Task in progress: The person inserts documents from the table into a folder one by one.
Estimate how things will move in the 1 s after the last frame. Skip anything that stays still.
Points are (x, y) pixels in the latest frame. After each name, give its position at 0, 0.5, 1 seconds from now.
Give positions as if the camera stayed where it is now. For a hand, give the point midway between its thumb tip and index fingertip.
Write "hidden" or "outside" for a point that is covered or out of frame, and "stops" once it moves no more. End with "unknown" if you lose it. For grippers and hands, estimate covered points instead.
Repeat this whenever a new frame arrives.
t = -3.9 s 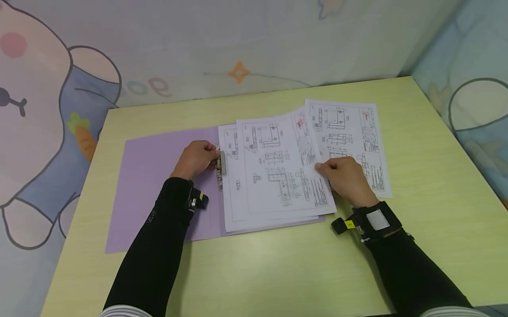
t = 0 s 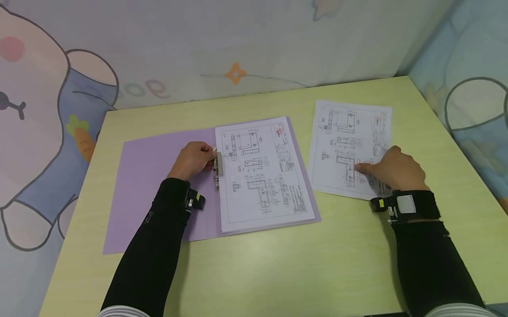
white technical drawing sheet: (352, 149) (350, 146) (383, 122)
right hand: (371, 164) (383, 155) (400, 140)

